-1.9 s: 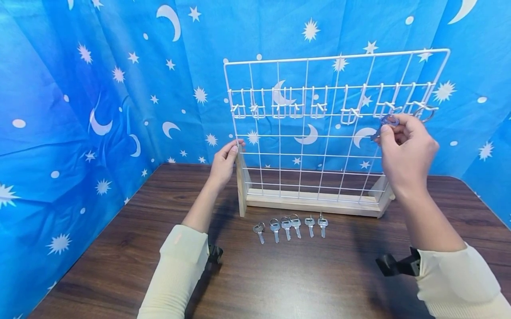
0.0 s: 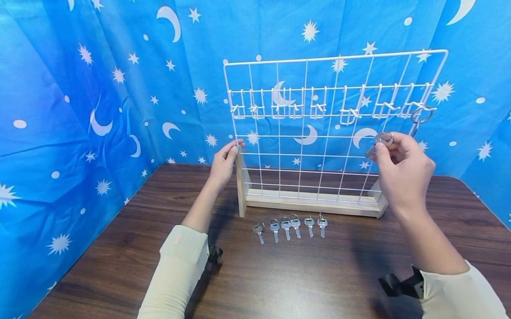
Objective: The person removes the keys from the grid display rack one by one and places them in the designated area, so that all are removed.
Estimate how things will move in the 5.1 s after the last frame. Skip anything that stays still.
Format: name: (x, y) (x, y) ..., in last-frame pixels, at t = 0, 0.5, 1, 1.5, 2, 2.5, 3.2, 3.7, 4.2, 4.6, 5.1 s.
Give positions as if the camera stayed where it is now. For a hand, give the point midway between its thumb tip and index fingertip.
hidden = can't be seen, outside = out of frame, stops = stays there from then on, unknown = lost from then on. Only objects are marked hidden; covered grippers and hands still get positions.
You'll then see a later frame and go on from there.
silver key with small ring: (375, 147) (367, 159) (354, 172) (346, 182) (344, 194) (342, 207) (338, 220) (337, 224) stops
right hand: (382, 139) (373, 152) (357, 168) (350, 180) (346, 192) (345, 207) (343, 221) (340, 226) stops

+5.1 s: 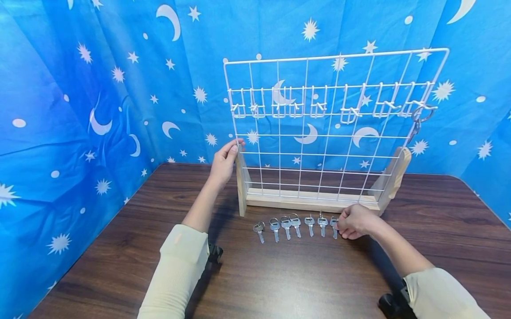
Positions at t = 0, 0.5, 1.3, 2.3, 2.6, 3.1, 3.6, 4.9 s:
silver key with large ring: (418, 122) (418, 122) (418, 122) (418, 122) (418, 122) (416, 124) (419, 124) (405, 147)
right hand: (340, 227) (340, 228) (345, 227) (406, 148) (412, 133) (415, 124) (419, 123) (404, 147)

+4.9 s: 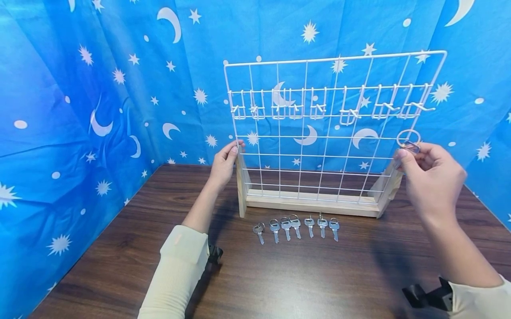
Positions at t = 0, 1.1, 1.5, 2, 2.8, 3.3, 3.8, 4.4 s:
silver key with large ring: (404, 148) (377, 175) (366, 190) (359, 202) (351, 219) (350, 228) stops
right hand: (403, 149) (379, 176) (369, 191) (361, 205) (352, 222) (353, 229) (353, 231) (353, 235)

